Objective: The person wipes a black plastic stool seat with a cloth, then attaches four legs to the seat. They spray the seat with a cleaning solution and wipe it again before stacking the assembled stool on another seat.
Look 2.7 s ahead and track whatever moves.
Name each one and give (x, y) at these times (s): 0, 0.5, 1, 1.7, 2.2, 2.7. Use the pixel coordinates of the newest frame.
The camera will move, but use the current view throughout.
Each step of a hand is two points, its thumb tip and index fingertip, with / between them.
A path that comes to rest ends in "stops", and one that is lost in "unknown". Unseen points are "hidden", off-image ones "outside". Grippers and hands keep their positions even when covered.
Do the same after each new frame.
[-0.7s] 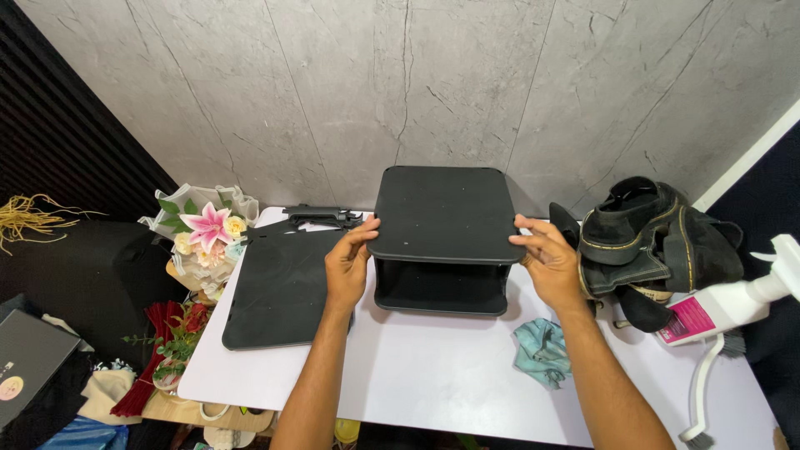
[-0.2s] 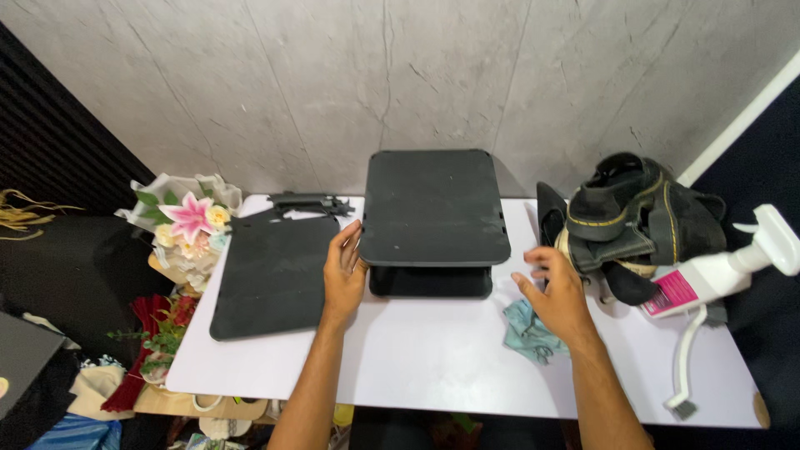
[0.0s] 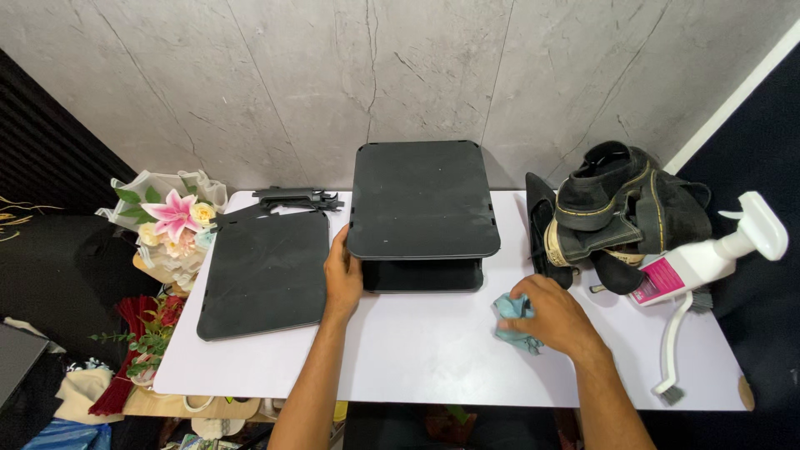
light blue cloth: (516, 321) (514, 275) (428, 176) (411, 241) (408, 160) (413, 164)
left hand: (361, 246)/(354, 222) (338, 208)/(338, 190) (366, 189)/(359, 165) (361, 179)/(358, 159) stops
right hand: (509, 326)/(516, 300) (511, 283)/(505, 259) (431, 179)/(425, 165) (423, 254)/(399, 231) (413, 171)/(407, 145) (417, 172)/(412, 147)

